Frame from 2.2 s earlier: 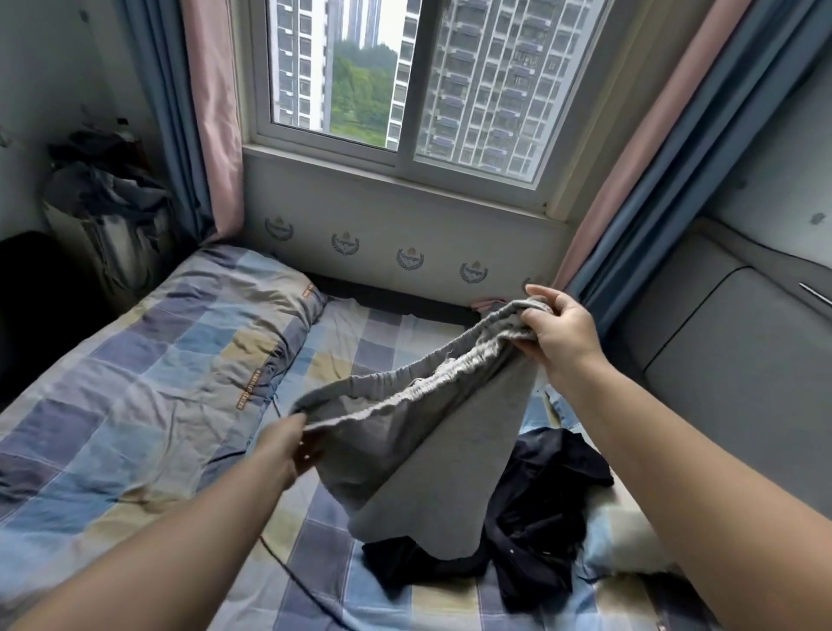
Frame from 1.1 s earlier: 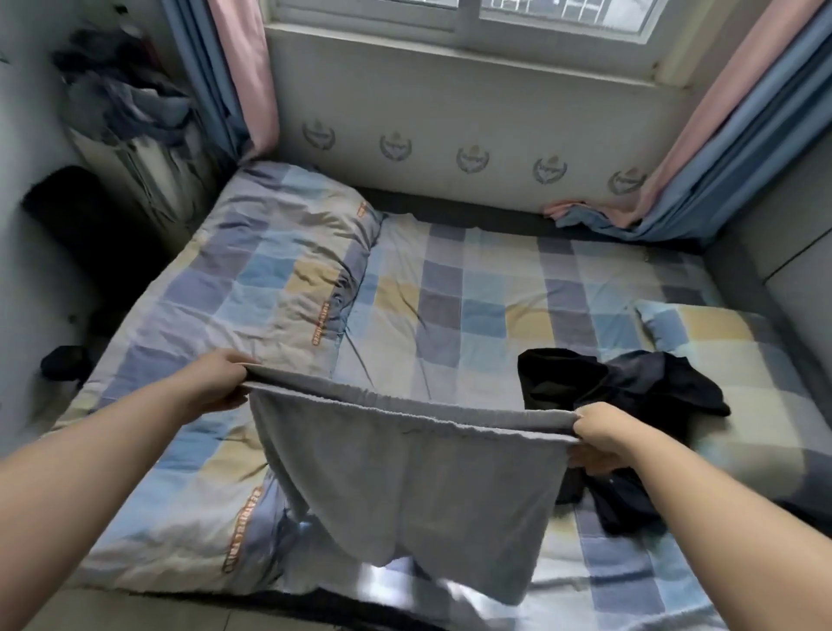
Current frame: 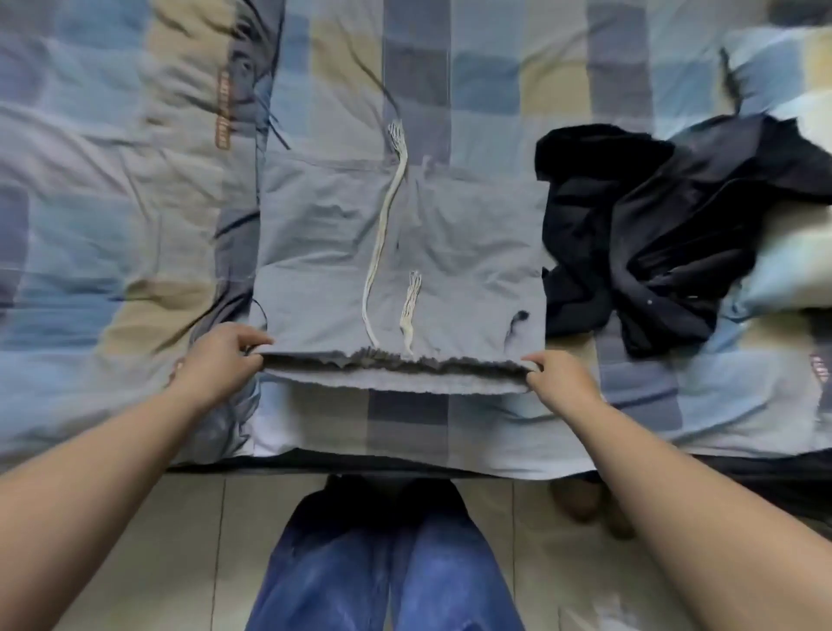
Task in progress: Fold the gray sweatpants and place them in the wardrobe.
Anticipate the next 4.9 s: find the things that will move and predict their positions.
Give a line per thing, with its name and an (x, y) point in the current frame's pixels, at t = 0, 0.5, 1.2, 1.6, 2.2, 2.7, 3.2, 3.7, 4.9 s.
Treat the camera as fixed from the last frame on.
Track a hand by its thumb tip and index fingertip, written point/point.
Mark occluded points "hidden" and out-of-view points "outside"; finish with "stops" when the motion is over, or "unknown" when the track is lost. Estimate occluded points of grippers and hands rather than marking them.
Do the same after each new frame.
gray drawstring sweat shorts: (400, 271) (406, 324) (397, 307) (375, 315) (397, 304) (451, 318) (473, 325) (474, 321) (477, 330)
left hand: (254, 362)/(273, 352) (298, 474)/(304, 461) (285, 383)/(270, 359) (299, 414)/(289, 377) (338, 416)/(347, 385) (475, 383)/(484, 352) (531, 406)/(534, 377) (528, 413)/(535, 382) (431, 436)/(416, 431)
right hand: (533, 371)/(522, 358) (506, 460)/(522, 461) (305, 313)/(300, 286) (267, 327)/(256, 294) (325, 283)/(324, 260) (485, 252)/(480, 222) (520, 275)/(516, 272) (535, 253)/(536, 244) (502, 436)/(500, 439)

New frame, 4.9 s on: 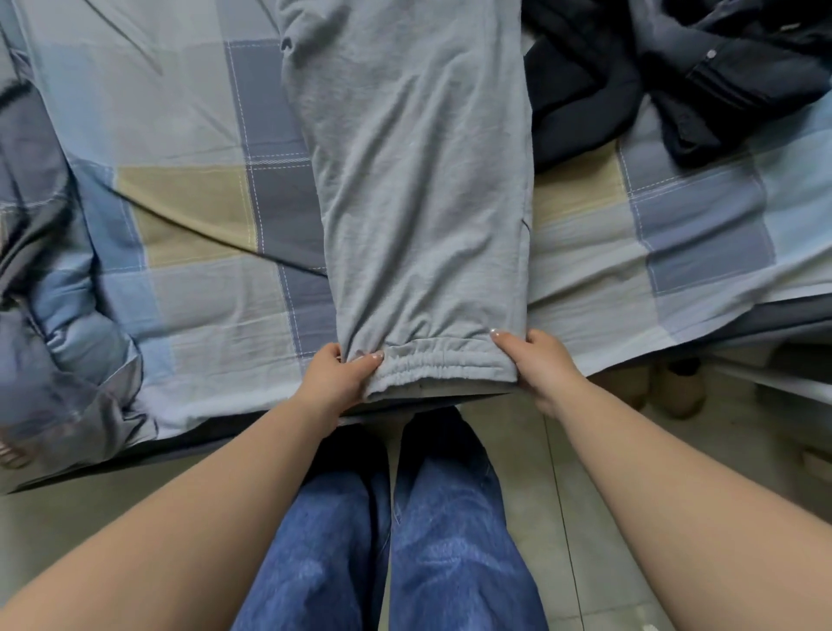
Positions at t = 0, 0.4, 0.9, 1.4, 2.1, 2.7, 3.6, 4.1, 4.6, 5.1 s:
gray drawstring sweat shorts: (419, 176) (423, 234) (426, 139) (424, 121) (419, 178) (402, 318) (403, 312) (403, 312) (409, 311) outside
left hand: (383, 354)/(366, 350) (379, 434)/(325, 353) (306, 85)/(318, 98) (321, 102)/(318, 114) (312, 259)/(306, 291) (326, 306)/(310, 294) (387, 263)/(389, 245) (306, 295)/(281, 291) (347, 281)/(342, 282) unknown
right hand: (489, 330)/(490, 335) (502, 416)/(500, 409) (535, 92)/(527, 81) (525, 62)/(520, 79) (506, 238)/(510, 252) (478, 283)/(501, 260) (430, 255)/(421, 245) (503, 293)/(508, 293) (477, 301)/(484, 294) unknown

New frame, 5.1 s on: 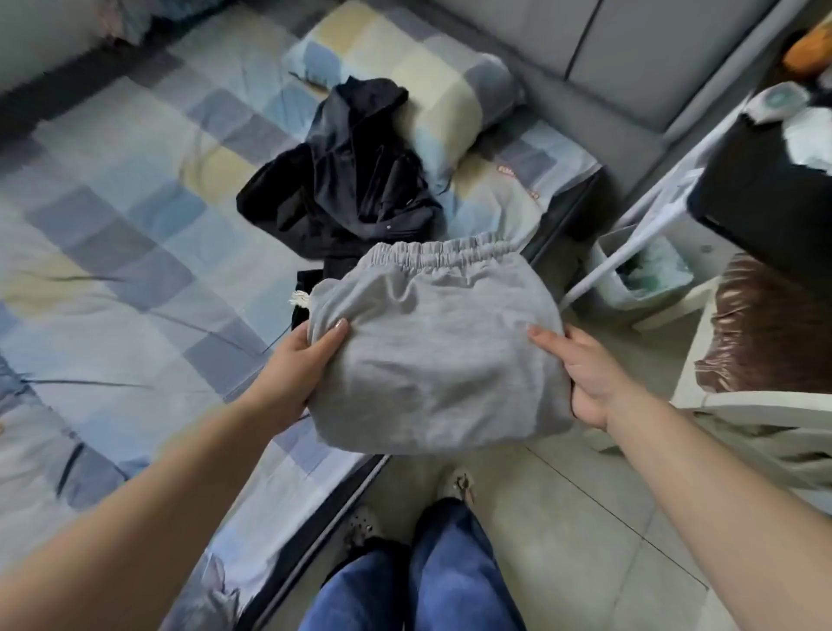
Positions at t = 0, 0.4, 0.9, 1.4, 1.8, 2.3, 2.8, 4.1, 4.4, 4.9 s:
gray drawstring sweat shorts: (439, 351) outside hidden hidden hidden outside outside outside outside outside
left hand: (350, 322)/(356, 321) (740, 355)/(714, 359) unknown
right hand: (526, 329)/(518, 321) outside unknown

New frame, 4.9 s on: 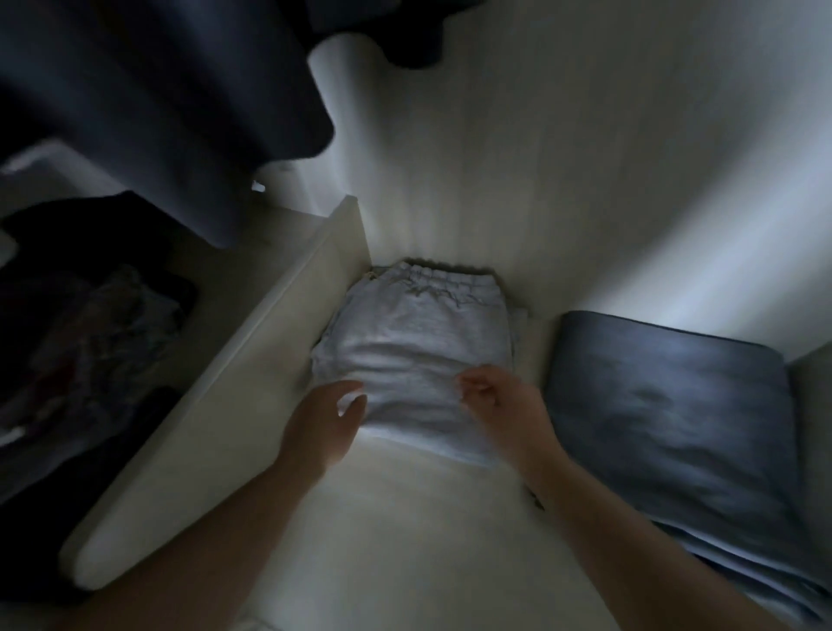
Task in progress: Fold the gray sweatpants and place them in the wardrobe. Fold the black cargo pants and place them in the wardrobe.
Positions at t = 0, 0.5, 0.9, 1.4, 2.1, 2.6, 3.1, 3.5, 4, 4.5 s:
left hand: (360, 396)/(359, 383) outside unknown
right hand: (464, 385)/(456, 383) outside unknown

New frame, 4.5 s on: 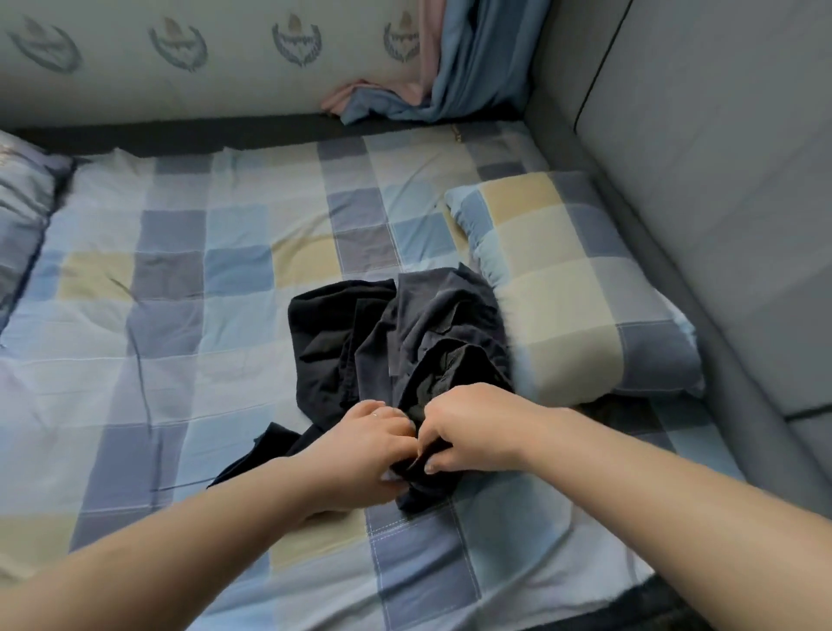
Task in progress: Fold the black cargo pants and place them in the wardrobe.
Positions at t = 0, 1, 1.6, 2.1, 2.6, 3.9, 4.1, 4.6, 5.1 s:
black cargo shorts: (442, 371) outside outside outside outside outside (21, 587) outside (8, 600)

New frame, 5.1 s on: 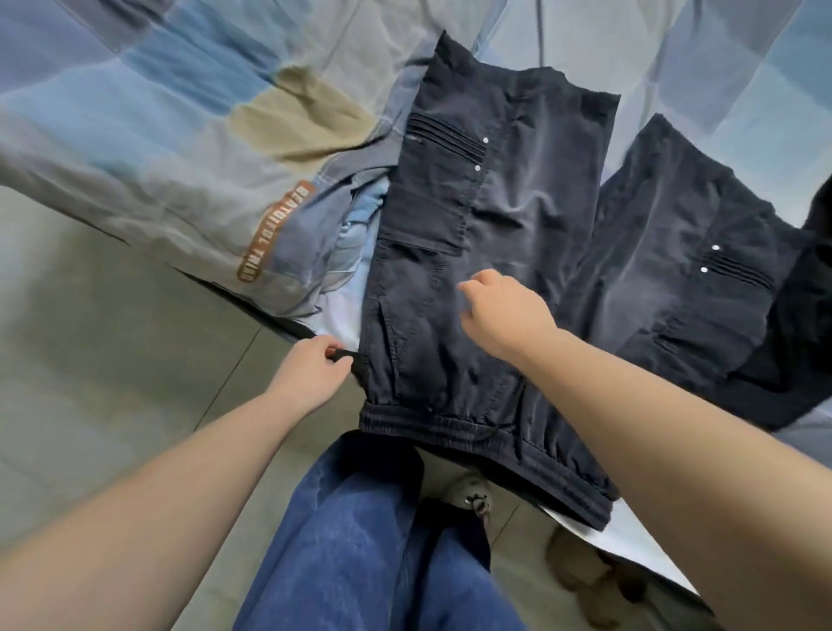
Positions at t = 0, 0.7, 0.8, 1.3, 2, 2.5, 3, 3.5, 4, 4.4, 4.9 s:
black cargo shorts: (553, 286) (518, 243) (522, 243) (587, 258) (636, 316) (646, 304) (632, 311) (644, 336) (660, 375) (637, 477) (650, 402)
left hand: (345, 356)/(339, 346) (387, 322)/(392, 278) (396, 322)/(401, 286) (494, 358)/(510, 310) (661, 472)/(686, 430) (664, 464)/(690, 422) (575, 399)/(585, 382) (537, 445)/(521, 439) (525, 474)/(504, 478) (489, 531)/(445, 492) (610, 334)/(577, 346)
right hand: (465, 305)/(464, 288) (399, 206)/(400, 171) (390, 200)/(404, 169) (498, 187)/(509, 157) (745, 330)/(784, 292) (777, 302)/(808, 268) (677, 396)/(689, 394) (629, 479)/(613, 477) (621, 523)/(607, 525) outside (746, 450)/(720, 442)

